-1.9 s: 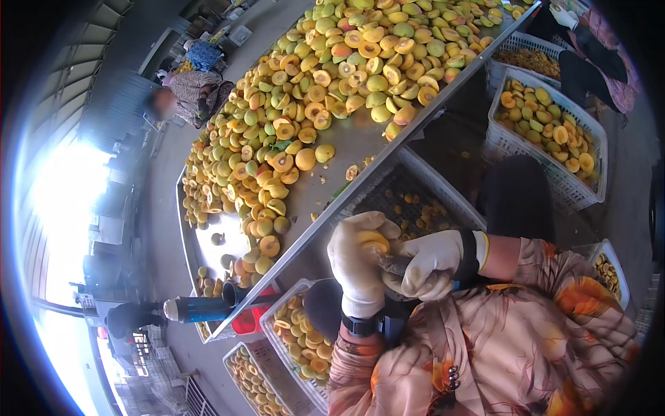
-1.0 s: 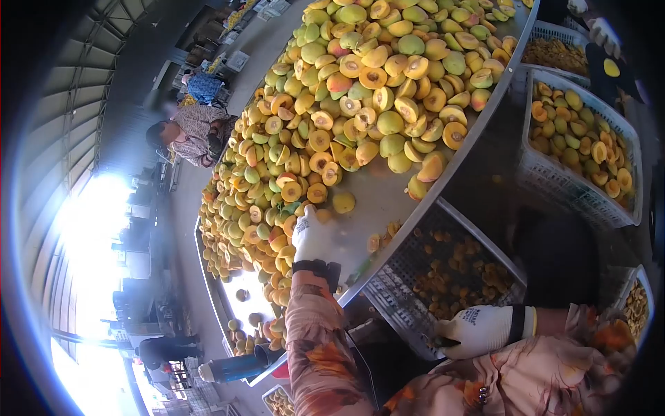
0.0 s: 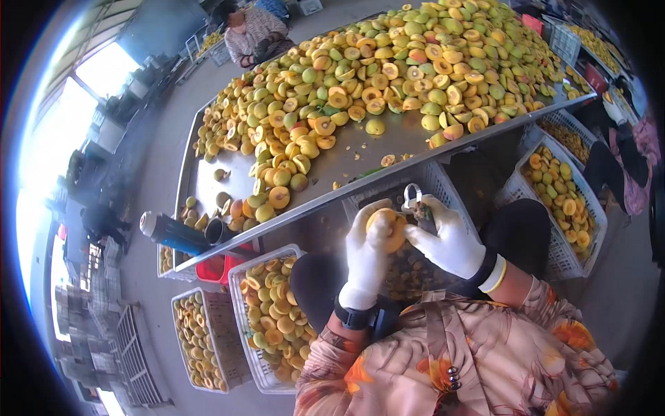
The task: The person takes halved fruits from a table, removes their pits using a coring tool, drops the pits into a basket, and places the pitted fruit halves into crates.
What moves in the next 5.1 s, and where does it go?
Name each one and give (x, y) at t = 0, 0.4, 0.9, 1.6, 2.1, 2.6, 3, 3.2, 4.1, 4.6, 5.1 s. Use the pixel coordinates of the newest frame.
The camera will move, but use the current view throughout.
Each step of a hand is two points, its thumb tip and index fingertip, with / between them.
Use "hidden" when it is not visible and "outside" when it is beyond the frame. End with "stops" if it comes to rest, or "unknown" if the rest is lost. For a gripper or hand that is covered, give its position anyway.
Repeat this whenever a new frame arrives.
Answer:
metal coring tool: (420, 208) (412, 214) (400, 251) (398, 256) (364, 290) (323, 326) (346, 325) (363, 308) (394, 229) (399, 223) (414, 227)
orange-yellow peach half: (386, 229) (387, 231) (364, 250) (377, 241) (349, 236) (315, 249) (344, 228) (349, 230) hidden hidden hidden
yellow peach half: (265, 213) (265, 213) (265, 213) (265, 213) (265, 213) (265, 213) (265, 213) (265, 213) (265, 213) (274, 205) (287, 194)
left hand: (384, 213)/(389, 206) (386, 235)/(381, 224) (342, 237)/(360, 230) (361, 227)/(369, 221) (328, 257)/(339, 251) (285, 297)/(297, 274) (304, 265)/(331, 249) (320, 256)/(331, 240) (274, 204)/(264, 195) (285, 195)/(276, 196) (296, 200)/(285, 200)
right hand: (408, 229)/(411, 212) (403, 237)/(403, 227) (394, 271)/(403, 253) (390, 274)/(392, 256) (381, 278)/(374, 262) (335, 340)/(340, 333) (353, 337)/(360, 335) (371, 317)/(375, 318) (391, 247)/(397, 241) (394, 241)/(401, 236) (408, 244)/(417, 239)

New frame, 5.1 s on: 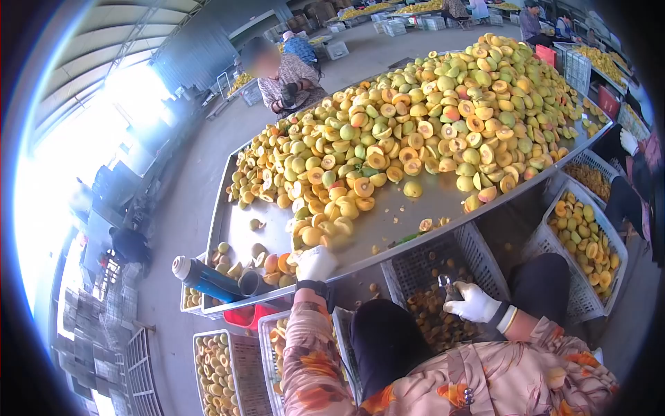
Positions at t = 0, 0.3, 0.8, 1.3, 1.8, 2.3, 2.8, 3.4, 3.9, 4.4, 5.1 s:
metal coring tool: (450, 290) (434, 289) (424, 314) (431, 324) (461, 320) (458, 302) (442, 279) (455, 281) (439, 300) (422, 332) (422, 329)
yellow peach half: (328, 259) (340, 252) (405, 290) (416, 296) (429, 285) hidden hidden hidden hidden hidden hidden
yellow peach half: hidden hidden (328, 245) (328, 245) (328, 245) (328, 245) (361, 265) (425, 301) (415, 309) (403, 318) (408, 309)
peach pit with flesh: hidden hidden hidden hidden hidden hidden hidden hidden hidden (405, 322) (429, 308)
left hand: (335, 260)/(324, 258) (347, 251)/(346, 246) (395, 291)/(399, 275) (407, 291)/(417, 278) (423, 275)/(438, 268) (316, 286)/(312, 282) (349, 258)/(342, 243) (417, 303)/(403, 285) (401, 304)/(407, 297) (377, 313)/(393, 297) (395, 300)/(403, 293)
right hand: (445, 307)/(452, 301) (427, 308)/(433, 299) (415, 325)/(419, 313) (428, 344)/(422, 333) (472, 344)/(474, 346) (463, 311)/(466, 303) (435, 294)/(441, 292) (442, 304)/(449, 300) (430, 318)/(429, 306) (417, 344)/(421, 330) (422, 350)/(414, 340)

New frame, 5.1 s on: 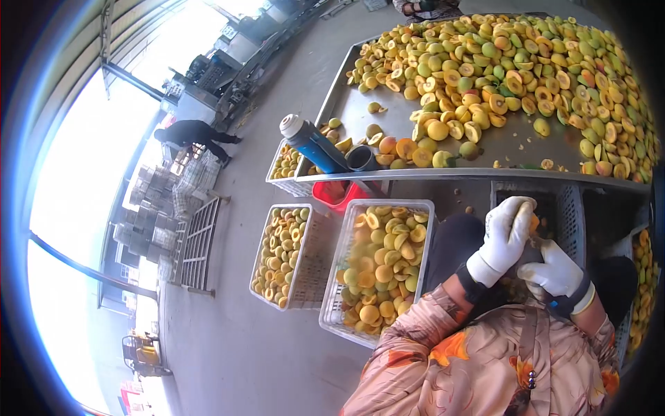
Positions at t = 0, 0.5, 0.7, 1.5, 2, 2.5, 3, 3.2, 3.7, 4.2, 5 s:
metal coring tool: (531, 253) (571, 240) (559, 237) (536, 246) (558, 165) (548, 145) (547, 143) (550, 146) (538, 149) (529, 169) (570, 225)
yellow peach half: (532, 222) (543, 209) (458, 216) hidden hidden hidden hidden hidden hidden hidden hidden
green-skinned peach half: (442, 159) (442, 159) (442, 159) (453, 154) (503, 137) (530, 146) (527, 144) (513, 138) (518, 137) (525, 143) (512, 177)
green-skinned peach half: (450, 160) (450, 160) (450, 160) (457, 159) (512, 147) (539, 154) (541, 154) (541, 158) (549, 159) stops
peach pit with flesh: (549, 231) (568, 226) hidden hidden hidden hidden hidden hidden hidden hidden hidden
peach pit with flesh: hidden hidden hidden hidden hidden hidden hidden hidden (516, 142) (523, 149) (558, 215)
left hand: (526, 206)/(532, 204) (527, 180)/(547, 191) (439, 192)/(459, 196) (464, 163)/(445, 154) (515, 134)/(507, 140) (538, 152)/(537, 141) (533, 153)/(522, 136) (523, 148)/(507, 126) (505, 123)/(517, 129) (512, 129)/(519, 133) (513, 164)/(510, 167)
right hand: (524, 275)/(518, 261) (575, 270)/(567, 273) (551, 257)/(554, 256) (536, 258)/(540, 249) (546, 176)/(546, 168) (537, 162)/(538, 145) (535, 162)/(534, 141) (540, 162)/(546, 139) (534, 161)/(543, 157) (522, 177)/(523, 162) (575, 242)/(570, 241)

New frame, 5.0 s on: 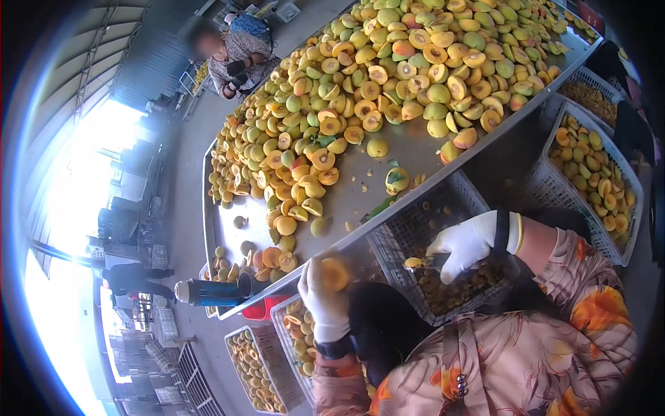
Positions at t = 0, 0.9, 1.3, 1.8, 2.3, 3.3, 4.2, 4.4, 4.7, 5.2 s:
metal coring tool: (434, 261) (436, 238) (410, 213) (393, 200) (392, 233) (392, 243) (445, 264) (433, 256) (429, 250) (397, 232)
green-skinned peach half: (397, 181) (380, 170) (375, 205) (382, 218) (360, 221) (372, 221) hidden hidden hidden hidden
dull green peach half: (320, 226) (320, 226) (320, 226) (320, 226) (320, 226) (320, 226) (320, 226) (320, 226) (321, 223) (376, 227)
peach pit with flesh: hidden hidden (376, 203) (367, 213) (359, 221) hidden (429, 264) (414, 256) hidden hidden
left hand: (329, 259)/(336, 254) (375, 164)/(375, 159) (362, 201)/(372, 181) (365, 209)/(380, 192) (341, 209)/(356, 201) (347, 208)/(368, 200) (313, 305)/(304, 299) (301, 269)/(290, 263) (327, 228)/(312, 217) (371, 225)/(368, 203)
right hand: (447, 278)/(446, 273) (448, 249)/(450, 233) (412, 232)/(416, 211) (390, 218)/(388, 197) (395, 250)/(395, 234) (393, 267)/(390, 257) (461, 269)/(460, 261) (446, 266)/(444, 254) (441, 255)/(440, 246) (399, 244)/(398, 225)

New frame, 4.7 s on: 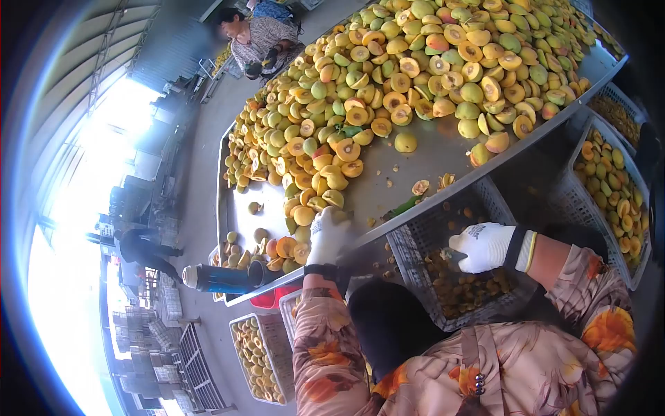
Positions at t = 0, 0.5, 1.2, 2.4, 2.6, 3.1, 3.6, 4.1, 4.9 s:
metal coring tool: (453, 255) (425, 235) (421, 250) (449, 266) (443, 265) (433, 235) (421, 229) (416, 241) (422, 241)
dull green peach half: (341, 216) (405, 226) (404, 229) hidden hidden hidden hidden hidden hidden
yellow-green peach half: (334, 198) (334, 198) (334, 198) (334, 198) (337, 198) (360, 204) (398, 214) (397, 219) (407, 217)
left hand: (347, 222)/(333, 209) (401, 226)/(397, 202) (383, 216)/(400, 209) (318, 239)/(311, 224) (337, 204)/(329, 179) (349, 210)/(339, 212) (377, 206)/(393, 193) (375, 213)/(389, 203) (386, 202)/(402, 198)
right hand: (466, 262)/(464, 251) (426, 248)/(427, 228) (423, 267)/(414, 255) (463, 273)/(463, 266) (456, 271)/(456, 263) (436, 246)/(440, 232) (422, 245)/(424, 228) (409, 253)/(410, 237) (415, 253)/(415, 237)

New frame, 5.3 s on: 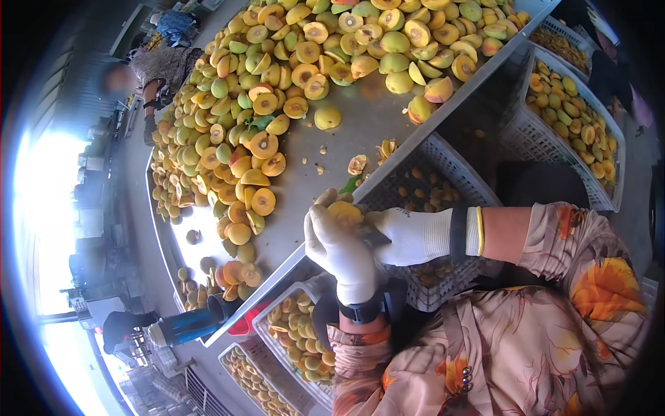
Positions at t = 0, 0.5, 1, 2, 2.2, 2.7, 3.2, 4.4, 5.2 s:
metal coring tool: (372, 235) (372, 235) (372, 233) (432, 318) (439, 308) (420, 260) (411, 251) (363, 231) (368, 227)
yellow-green peach half: (344, 215) (347, 215) (349, 208) (347, 322) (297, 380) hidden hidden hidden hidden
yellow peach half: hidden hidden hidden hidden hidden hidden (268, 200) (331, 216) (334, 216)
peach pit with flesh: hidden hidden hidden (396, 321) (415, 300) hidden hidden hidden hidden
left hand: (309, 207)/(329, 195) (314, 208)/(329, 193) (309, 199)/(338, 186) (290, 306)/(332, 269) (260, 373)/(285, 347) (256, 242)/(244, 236) (274, 201)/(254, 196) (301, 219)/(313, 195) (303, 219)/(315, 199)
right hand: (369, 254)/(358, 238) (371, 251)/(358, 245) (371, 248)/(363, 243) (473, 350)/(473, 334) (467, 347)/(466, 332) (441, 265)/(433, 251) (422, 256)/(417, 240) (361, 244)/(361, 226) (374, 238)/(367, 223)

